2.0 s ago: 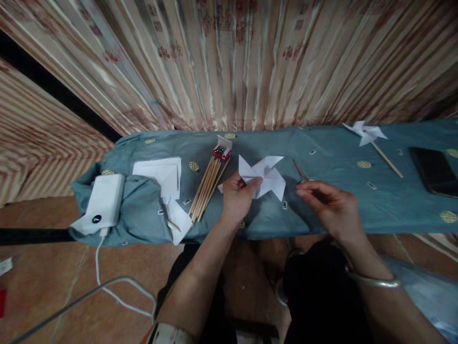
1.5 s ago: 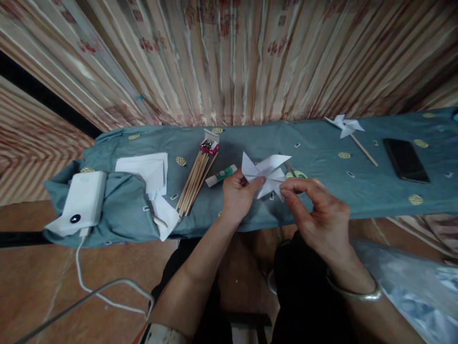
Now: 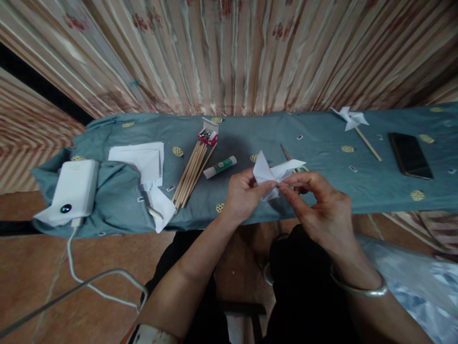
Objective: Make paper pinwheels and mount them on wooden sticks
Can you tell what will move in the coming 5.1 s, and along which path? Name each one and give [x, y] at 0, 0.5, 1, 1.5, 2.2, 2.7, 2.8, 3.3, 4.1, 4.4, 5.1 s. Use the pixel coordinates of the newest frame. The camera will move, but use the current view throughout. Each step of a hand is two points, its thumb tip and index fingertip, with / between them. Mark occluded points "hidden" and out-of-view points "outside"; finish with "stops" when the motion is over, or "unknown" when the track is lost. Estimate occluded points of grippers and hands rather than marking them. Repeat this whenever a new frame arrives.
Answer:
white paper pinwheel: [275, 175] [274, 175] [274, 177] [271, 175] [269, 177] [269, 178] [269, 178] [267, 178] stops
left hand: [281, 184]/[273, 180] [282, 185]/[275, 179] [281, 187]/[275, 180] [278, 188]/[272, 180] [277, 189]/[269, 179] [277, 187]/[268, 183] [277, 186]/[268, 182] [274, 186]/[266, 181] [276, 190]/[267, 183] stops
right hand: [284, 189]/[283, 186] [284, 190]/[284, 187] [283, 190]/[284, 187] [278, 189]/[281, 186] [276, 190]/[285, 181] [277, 191]/[281, 182] [277, 192]/[281, 182] [276, 193]/[276, 185] stops

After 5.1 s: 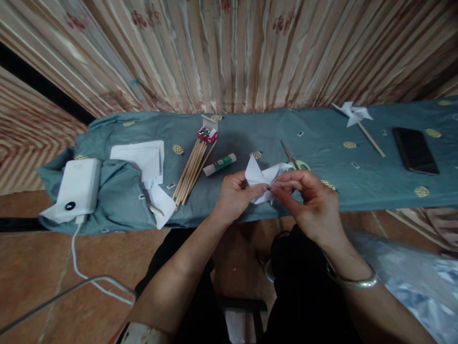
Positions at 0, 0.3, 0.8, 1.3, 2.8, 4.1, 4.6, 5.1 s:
white paper pinwheel: [266, 178] [266, 178] [265, 177] [265, 179] [265, 187] stops
right hand: [273, 190]/[277, 183] [272, 189]/[278, 183] [271, 188]/[279, 182] [269, 188]/[279, 182] [267, 189]/[268, 186] stops

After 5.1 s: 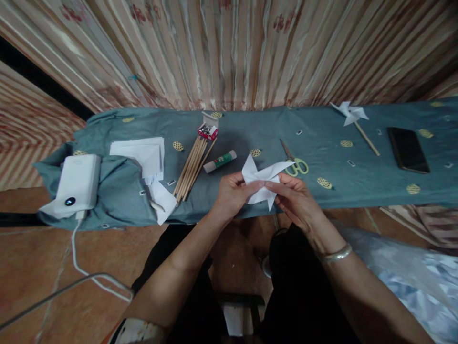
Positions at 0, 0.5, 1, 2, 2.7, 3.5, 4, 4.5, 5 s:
white paper pinwheel: [263, 182] [262, 181] [261, 182] [239, 177] [249, 168] [277, 193] [255, 220] [249, 211] [248, 211]
wooden stick: hidden hidden hidden hidden hidden [234, 184] [247, 234] [244, 228] [243, 226]
metal thumbtack: hidden [262, 181] [260, 184] hidden [249, 167] hidden hidden hidden hidden
left hand: [270, 183]/[261, 180] [268, 185]/[260, 177] [268, 187]/[259, 181] [243, 178]/[241, 178] [205, 156]/[209, 154] [243, 174]/[239, 173] [254, 223]/[250, 223] [250, 217]/[248, 219] [252, 214]/[251, 219]
right hand: [263, 184]/[265, 182] [263, 185]/[264, 181] [262, 186]/[261, 184] [239, 179]/[240, 179] [252, 169]/[251, 168] [282, 196]/[279, 194] [267, 220]/[263, 218] [261, 209]/[252, 207] [260, 209]/[252, 206]

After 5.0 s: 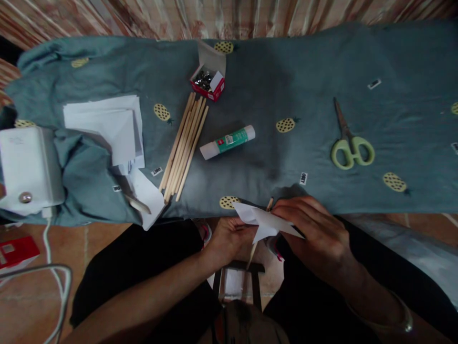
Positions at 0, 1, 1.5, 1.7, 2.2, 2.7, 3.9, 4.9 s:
white paper pinwheel: [265, 222] [267, 221] [267, 218] [266, 218] [266, 217] [266, 217] [266, 207] [267, 205]
wooden stick: [256, 243] [255, 241] [255, 240] [255, 239] [256, 239] [255, 237] [254, 259] [257, 255]
left hand: [272, 233]/[267, 229] [268, 232]/[266, 226] [266, 232]/[265, 228] [268, 233]/[265, 229] [268, 232]/[266, 229] [269, 232]/[267, 228] [270, 249]/[267, 234] [277, 257]/[268, 238]
right hand: [282, 219]/[272, 216] [285, 218]/[273, 217] [284, 218]/[270, 215] [284, 216]/[271, 215] [285, 216]/[270, 214] [283, 216]/[270, 214] [270, 208]/[270, 206] [264, 214]/[270, 205]

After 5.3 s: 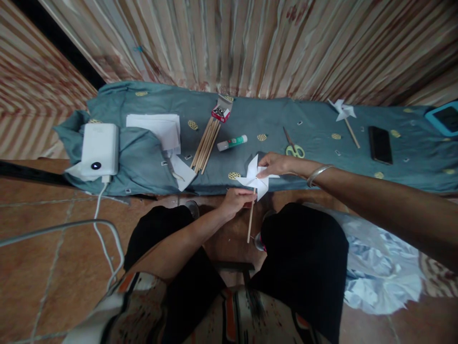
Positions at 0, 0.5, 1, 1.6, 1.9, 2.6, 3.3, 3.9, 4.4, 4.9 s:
white paper pinwheel: [255, 178] [254, 178] [255, 178] [256, 177] [257, 177] [256, 178] [257, 178] [257, 178] [258, 175] [270, 155]
wooden stick: [253, 204] [251, 204] [254, 205] [252, 204] [252, 204] [246, 203] [241, 201] [242, 203] [246, 201] [261, 186]
metal thumbtack: hidden hidden hidden hidden hidden hidden hidden hidden [258, 175] [270, 155]
left hand: [261, 197]/[258, 196] [261, 197]/[258, 195] [263, 197]/[258, 196] [259, 198]/[257, 195] [259, 198]/[257, 195] [254, 197]/[255, 194] [250, 195]/[252, 194] [251, 195]/[252, 195] [257, 194]/[254, 192] [272, 177]/[267, 175]
right hand: [254, 181]/[259, 179] [255, 180]/[259, 179] [256, 179]/[262, 178] [256, 180]/[260, 176] [255, 181]/[261, 177] [256, 181]/[260, 179] [256, 181]/[260, 178] [257, 181]/[262, 178] [258, 174]/[265, 174] [298, 142]/[288, 147]

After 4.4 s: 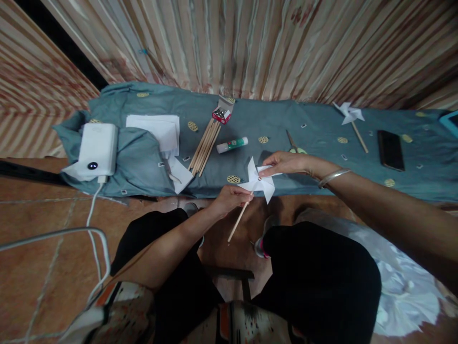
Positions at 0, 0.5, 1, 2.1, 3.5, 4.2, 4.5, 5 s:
white paper pinwheel: [259, 179] [271, 158] [264, 121] [276, 122] [284, 114] [287, 119] [289, 123] [286, 118]
wooden stick: [245, 205] [261, 190] [263, 158] [273, 160] [275, 146] [276, 151] stops
metal thumbtack: [259, 179] [271, 158] [264, 121] [276, 122] [283, 115] [287, 119] [290, 122] [286, 117]
left hand: [257, 199]/[254, 197] [273, 182]/[268, 179] [273, 146]/[266, 146] [282, 157]/[273, 155] [280, 148]/[276, 144] [284, 150]/[277, 148] [286, 152]/[278, 151] [285, 148]/[277, 147]
right hand: [258, 178]/[266, 178] [301, 145]/[291, 150] [269, 162]/[262, 170] [304, 145]/[297, 154] [296, 129]/[290, 140] [322, 120]/[316, 127] [311, 124]/[306, 130] [300, 129]/[297, 135]

